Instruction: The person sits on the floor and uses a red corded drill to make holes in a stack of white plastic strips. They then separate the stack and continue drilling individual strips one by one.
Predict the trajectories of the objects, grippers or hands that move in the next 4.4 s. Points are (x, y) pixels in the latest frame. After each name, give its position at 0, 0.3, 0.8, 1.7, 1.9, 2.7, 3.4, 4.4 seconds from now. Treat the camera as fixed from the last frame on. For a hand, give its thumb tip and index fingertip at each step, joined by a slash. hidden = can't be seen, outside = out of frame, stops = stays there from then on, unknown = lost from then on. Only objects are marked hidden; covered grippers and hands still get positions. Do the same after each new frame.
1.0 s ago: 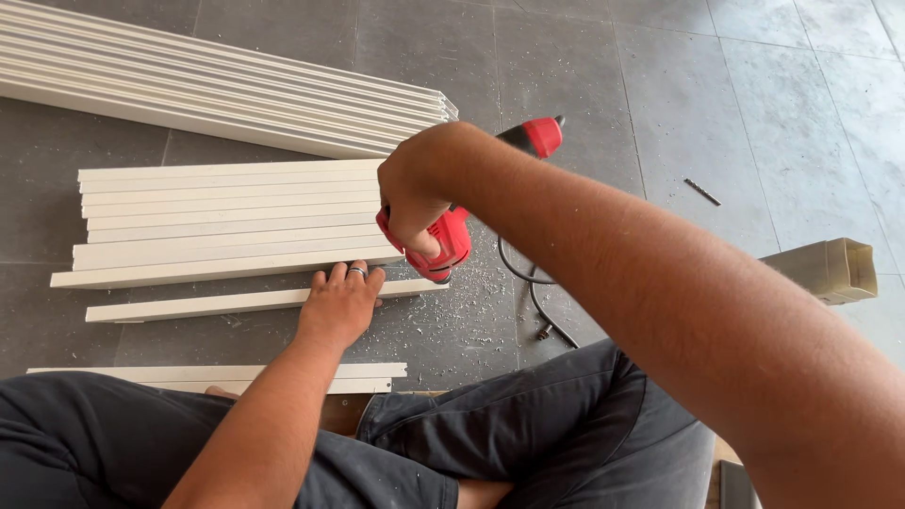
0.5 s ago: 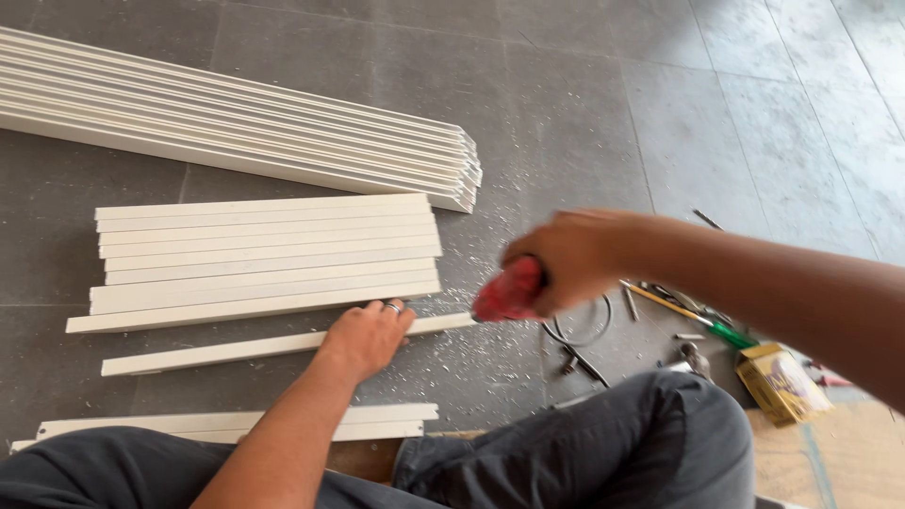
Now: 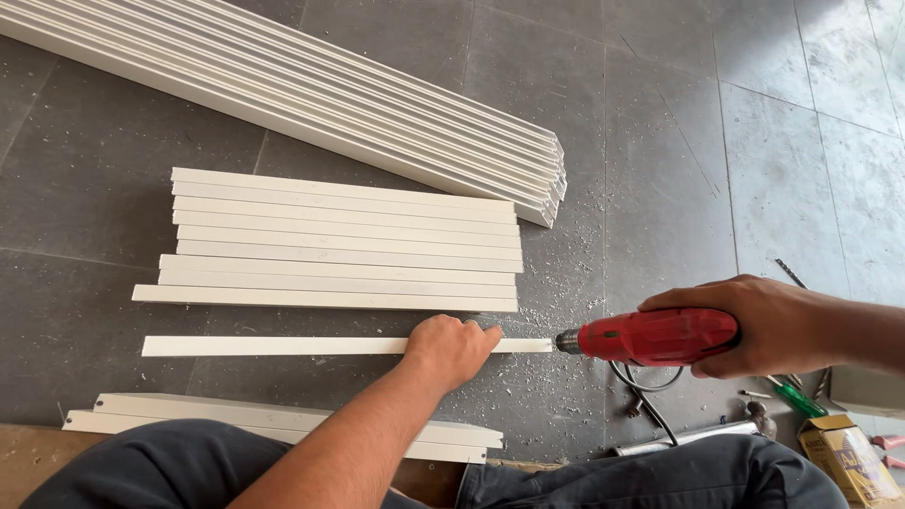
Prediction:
red corded drill: (653, 338) (648, 339) (657, 348) (656, 353) (657, 352) (654, 354) (655, 359) (637, 354)
white plastic strip: (346, 345) (342, 345) (344, 341) (346, 338) (346, 338) (341, 339) (343, 334) (346, 325)
right hand: (694, 378)/(642, 311) (696, 378)/(645, 318) (694, 390)/(640, 315) (695, 399)/(643, 324) (697, 399)/(644, 324) (699, 400)/(643, 326) (697, 407)/(641, 328) (682, 396)/(625, 325)

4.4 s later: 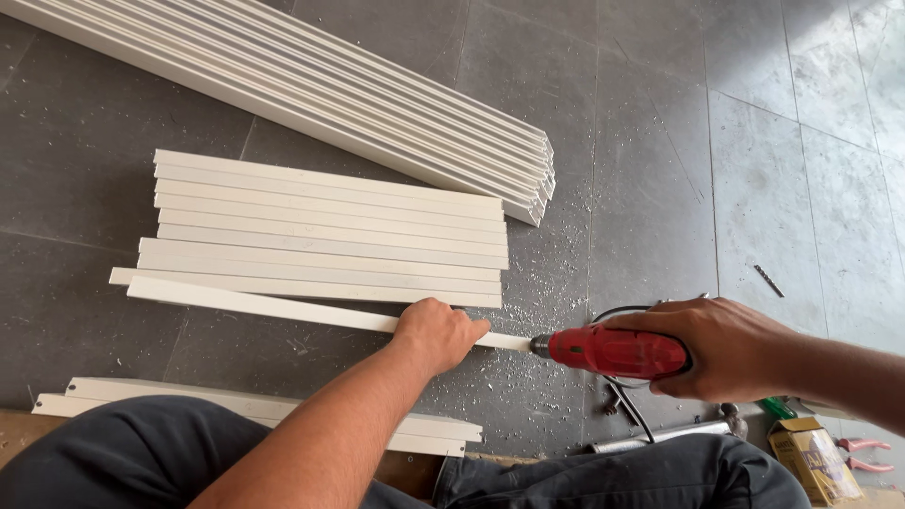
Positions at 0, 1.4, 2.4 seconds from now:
red corded drill: (615, 352) (648, 310) (642, 305)
white plastic strip: (330, 315) (356, 306) (397, 344)
left hand: (458, 332)/(464, 331) (410, 288)/(407, 277) (417, 289)/(374, 266)
right hand: (656, 393)/(605, 323) (665, 308)/(649, 302) (659, 302)/(647, 291)

